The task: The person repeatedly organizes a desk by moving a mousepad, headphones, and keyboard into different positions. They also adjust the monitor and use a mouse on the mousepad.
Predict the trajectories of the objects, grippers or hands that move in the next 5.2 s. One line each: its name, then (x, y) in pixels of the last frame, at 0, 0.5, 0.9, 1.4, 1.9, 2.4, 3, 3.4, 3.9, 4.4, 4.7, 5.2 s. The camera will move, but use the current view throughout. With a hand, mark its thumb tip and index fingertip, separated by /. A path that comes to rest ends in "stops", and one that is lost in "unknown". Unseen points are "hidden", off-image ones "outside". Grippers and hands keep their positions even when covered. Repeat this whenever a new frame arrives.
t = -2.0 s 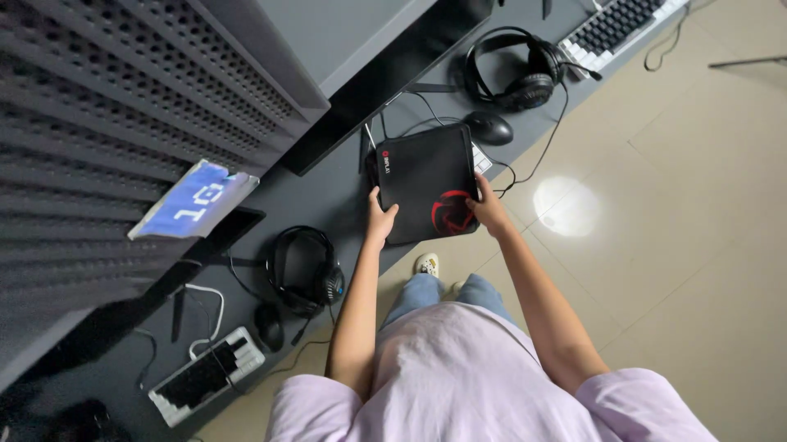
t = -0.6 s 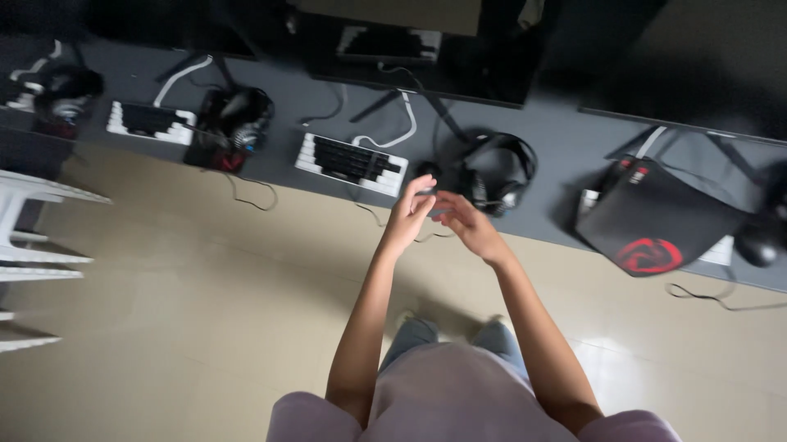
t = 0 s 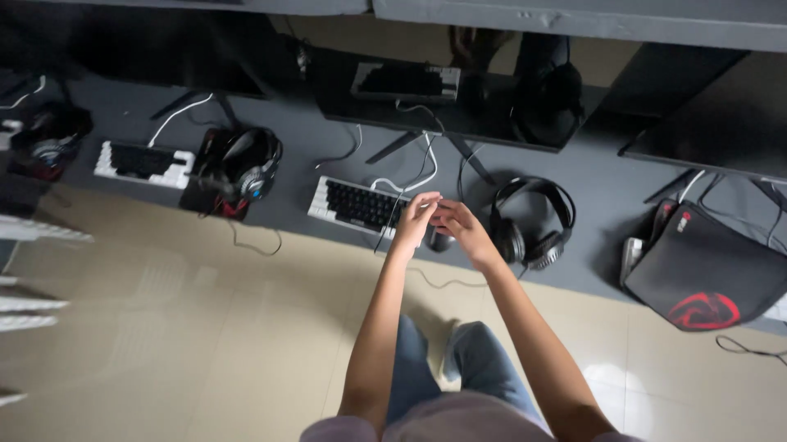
glossy black monitor: (455, 81) (455, 81) (478, 60) (457, 61) (448, 51) (443, 59) (508, 169) stops
black and white keyboard: (363, 209) (363, 209) (363, 209) (363, 209) (363, 209) (363, 209) (363, 209) (436, 240) (448, 246) stops
left hand: (435, 204)/(438, 195) (442, 121)/(434, 116) (430, 97)/(431, 96) (420, 95)/(429, 98) (406, 95)/(415, 96) (407, 102)/(410, 113) (390, 191)/(397, 186) (386, 220)/(388, 217) (398, 232)/(391, 227) (392, 234)/(385, 226) (392, 236)/(382, 227) (400, 243)/(391, 232)
right hand: (445, 219)/(438, 203) (476, 134)/(473, 128) (499, 113)/(483, 103) (497, 116)/(478, 102) (483, 111)/(465, 93) (482, 122)/(465, 108) (474, 209)/(469, 205) (483, 253)/(491, 240) (489, 253)/(508, 246) (487, 248)/(499, 241) stops

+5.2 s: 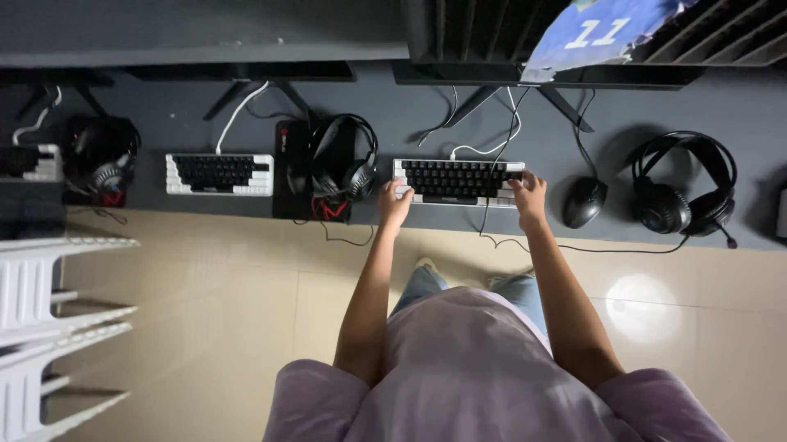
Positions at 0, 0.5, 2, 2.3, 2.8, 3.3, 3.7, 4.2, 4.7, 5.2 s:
black mousepad with red logo: (782, 191) (782, 191) (782, 191) (716, 152) (708, 159) (704, 179) (683, 143) (553, 136) (528, 160) (533, 168)
black and white keyboard: (459, 183) (444, 167) (388, 161) stops
black wired mouse: (584, 201) (584, 201) (584, 201) (584, 201) (584, 201) (584, 201) (584, 201) (487, 161) (490, 158) (497, 166)
left hand: (413, 190)/(402, 179) (439, 192)/(427, 171) (651, 198)/(649, 173) (647, 178)/(640, 149) (643, 178)/(642, 165) (651, 179)/(657, 164) (597, 144)/(606, 121) (486, 185)/(475, 149) (484, 156)/(470, 135) (496, 163)/(480, 140)
right hand: (511, 179)/(520, 170) (503, 185)/(520, 169) (684, 211)/(693, 203) (684, 201)/(708, 196) (694, 197)/(714, 195) (732, 202)/(717, 201) (725, 155)/(747, 133) (564, 125)/(566, 102) (545, 130)/(543, 116) (567, 178)/(584, 149)

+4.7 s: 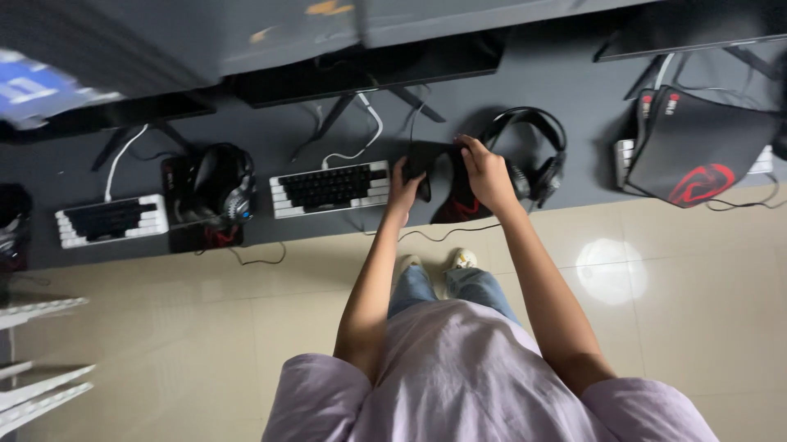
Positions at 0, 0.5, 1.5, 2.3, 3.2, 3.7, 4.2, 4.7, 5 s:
black mousepad with red logo: (450, 182) (472, 178) (472, 174) (459, 158) (452, 161) (449, 163) (455, 192) stops
black and white keyboard: (330, 189) (330, 189) (330, 189) (330, 189) (330, 189) (330, 189) (330, 189) (330, 189) (368, 208)
black wired mouse: (419, 182) (425, 188) (452, 197) (451, 183) (446, 186) (446, 186) (446, 194) (418, 241) (418, 241)
left hand: (423, 174)/(407, 155) (432, 181)/(415, 159) (465, 209)/(446, 178) (463, 197)/(446, 162) (433, 222)/(433, 220) (432, 224)/(430, 221) (431, 229)/(431, 226) (386, 217)/(383, 215) (351, 228)/(317, 219)
right hand: (464, 149)/(461, 136) (506, 181)/(516, 152) (509, 193)/(513, 164) (467, 226)/(468, 206) (475, 219)/(471, 214) (478, 217)/(479, 215) (443, 212)/(443, 182) (427, 211)/(430, 184) (422, 208)/(435, 184)

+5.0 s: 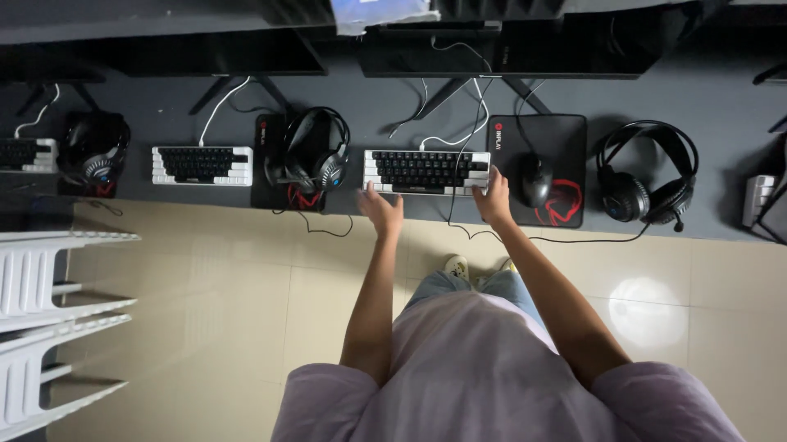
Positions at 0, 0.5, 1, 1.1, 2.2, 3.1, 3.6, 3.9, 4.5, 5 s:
black mousepad with red logo: (776, 215) (776, 215) (776, 215) (776, 215) (776, 215) (776, 215) (708, 158) (610, 149) (603, 167) (711, 194)
stack of black mousepads: outside outside outside outside outside outside (649, 162) (574, 155) (563, 176) (672, 197)
black and white keyboard: (427, 172) (422, 170) (228, 156) stops
black headset with microphone: (647, 173) (647, 173) (647, 173) (647, 173) (497, 148) (325, 146) stops
left hand: (399, 195)/(368, 180) (400, 194)/(362, 177) (467, 192)/(449, 165) (484, 194)/(472, 167) (487, 184)/(462, 152) (591, 215)/(589, 214) (579, 177)/(569, 150) (519, 153)/(500, 134) (525, 159)/(527, 140) (655, 168)/(655, 157)
right hand: (474, 187)/(493, 164) (471, 189)/(480, 174) (500, 177)/(518, 149) (516, 174)/(534, 146) (505, 180)/(522, 153) (610, 212)/(624, 201) (634, 208)/(649, 204) (580, 192)/(583, 191) (584, 170)/(593, 174) (727, 227)/(738, 237)

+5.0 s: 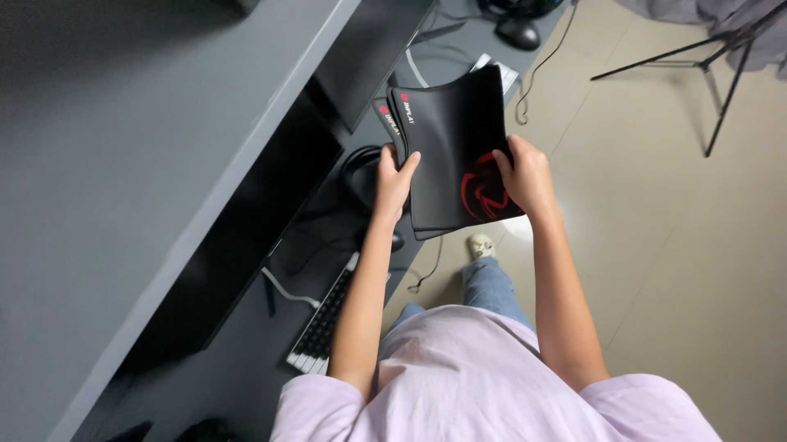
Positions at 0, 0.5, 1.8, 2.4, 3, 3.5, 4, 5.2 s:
black mousepad with red logo: (455, 152) (468, 110) (540, 38) stops
stack of black mousepads: (450, 157) (442, 148) (533, 41) stops
matte black monitor: (234, 239) (234, 239) (234, 239) (234, 239) (207, 180) (204, 168) (195, 154) (316, 189)
left hand: (417, 155)/(411, 145) (419, 136)/(410, 131) (358, 164)/(349, 154) (270, 175)/(263, 177) (254, 182)/(254, 167) (249, 180)/(257, 173) (235, 181)/(242, 177) (295, 257)/(290, 254)
right hand: (495, 149)/(507, 148) (481, 130)/(485, 126) (364, 181)/(341, 149) (310, 134)/(301, 136) (313, 131)/(291, 131) (304, 128)/(282, 131) (287, 128)/(264, 131) (364, 205)/(356, 199)

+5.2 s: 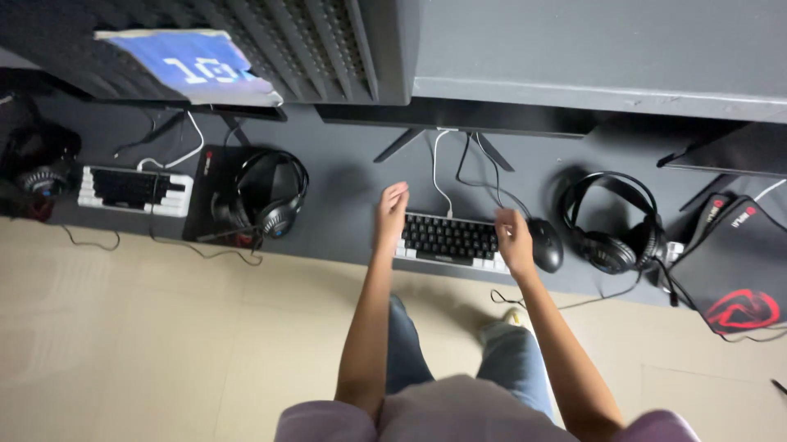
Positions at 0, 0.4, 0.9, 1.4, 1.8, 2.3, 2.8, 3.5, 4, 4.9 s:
black mousepad with red logo: (735, 268) (735, 268) (735, 268) (735, 268) (735, 268) (735, 268) (735, 268) (643, 272) (627, 282) (522, 233)
black and white keyboard: (451, 242) (448, 262) (443, 263) (438, 262) (440, 260) (433, 261) (427, 276) stops
left hand: (405, 192)/(403, 186) (393, 257)/(381, 247) (391, 254)/(383, 249) (387, 259)/(384, 255) (389, 258)/(376, 243) (434, 246)/(427, 229) (659, 319)/(669, 312) (680, 291)/(665, 260) (654, 287)/(639, 274) (511, 244)/(519, 228)
right hand: (499, 221)/(498, 210) (502, 275)/(516, 262) (501, 274)/(509, 266) (497, 265)/(503, 259) (498, 265)/(503, 257) (522, 283)/(531, 268) (693, 336)/(703, 319) (711, 336)/(734, 329) (713, 332)/(723, 335) (615, 251)/(633, 247)

